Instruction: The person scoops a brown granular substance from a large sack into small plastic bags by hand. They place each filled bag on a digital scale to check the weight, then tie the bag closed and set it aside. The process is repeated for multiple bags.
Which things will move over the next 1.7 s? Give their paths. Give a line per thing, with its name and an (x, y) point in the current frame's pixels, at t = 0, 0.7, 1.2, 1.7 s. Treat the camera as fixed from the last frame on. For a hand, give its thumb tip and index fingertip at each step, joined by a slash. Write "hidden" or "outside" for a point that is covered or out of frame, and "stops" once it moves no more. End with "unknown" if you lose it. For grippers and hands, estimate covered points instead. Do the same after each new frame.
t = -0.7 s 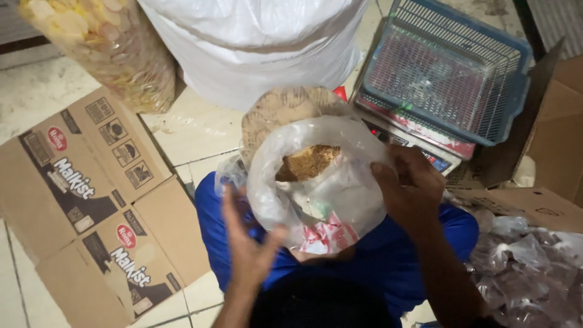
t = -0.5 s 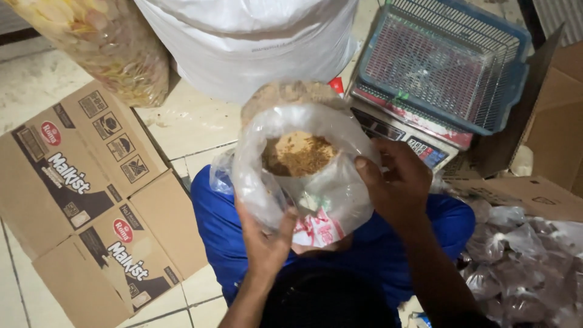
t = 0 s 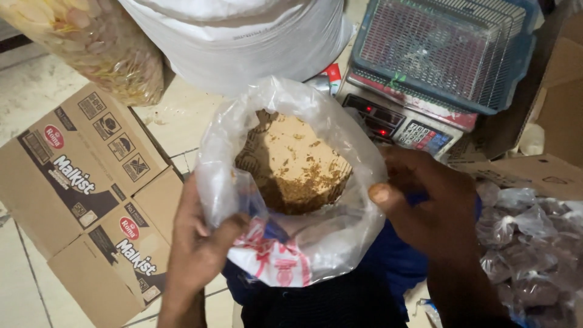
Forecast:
large clear plastic bag of brown granules: (291, 180) (309, 218) (314, 209) (312, 169)
left hand: (243, 222)/(223, 162) (243, 256)/(222, 177) (248, 246)/(226, 170) (286, 191)/(273, 143)
right hand: (378, 186)/(381, 155) (538, 229)/(525, 212) (452, 186)/(434, 165) (370, 157)/(364, 149)

